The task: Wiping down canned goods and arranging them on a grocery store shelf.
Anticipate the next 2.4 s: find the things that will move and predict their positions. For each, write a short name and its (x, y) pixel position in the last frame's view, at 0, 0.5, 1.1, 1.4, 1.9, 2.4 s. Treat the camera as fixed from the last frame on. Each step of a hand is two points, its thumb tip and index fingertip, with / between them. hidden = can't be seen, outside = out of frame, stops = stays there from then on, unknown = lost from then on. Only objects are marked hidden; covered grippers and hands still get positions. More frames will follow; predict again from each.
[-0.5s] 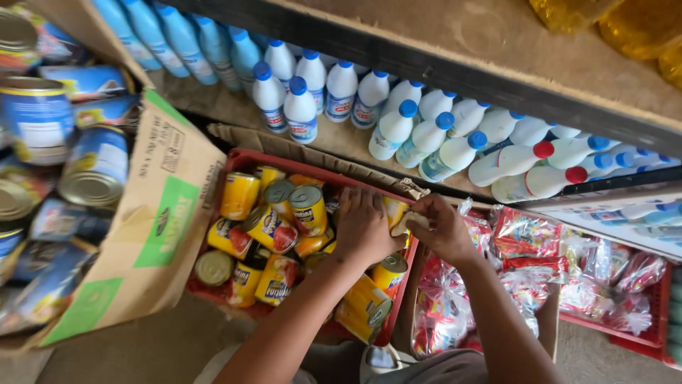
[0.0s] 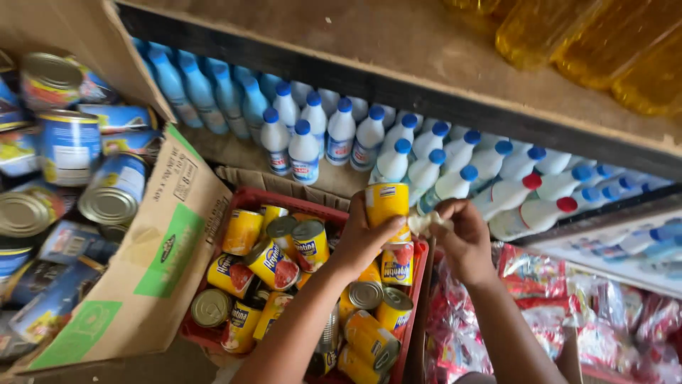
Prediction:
yellow tin can: (388, 210) (354, 230) (331, 251) (347, 256) (348, 263) (360, 266)
small off-white rag: (424, 223) (379, 234) (357, 230) (362, 226) (369, 226) (370, 233)
left hand: (405, 217)/(381, 196) (331, 217)/(354, 198) (317, 236)/(336, 213) (328, 219)/(352, 204) (338, 230)/(351, 217) (344, 229)/(364, 221)
right hand: (429, 228)/(439, 219) (369, 249)/(370, 220) (348, 255)/(351, 238) (351, 238)/(355, 222) (356, 236)/(380, 211) (363, 238)/(371, 232)

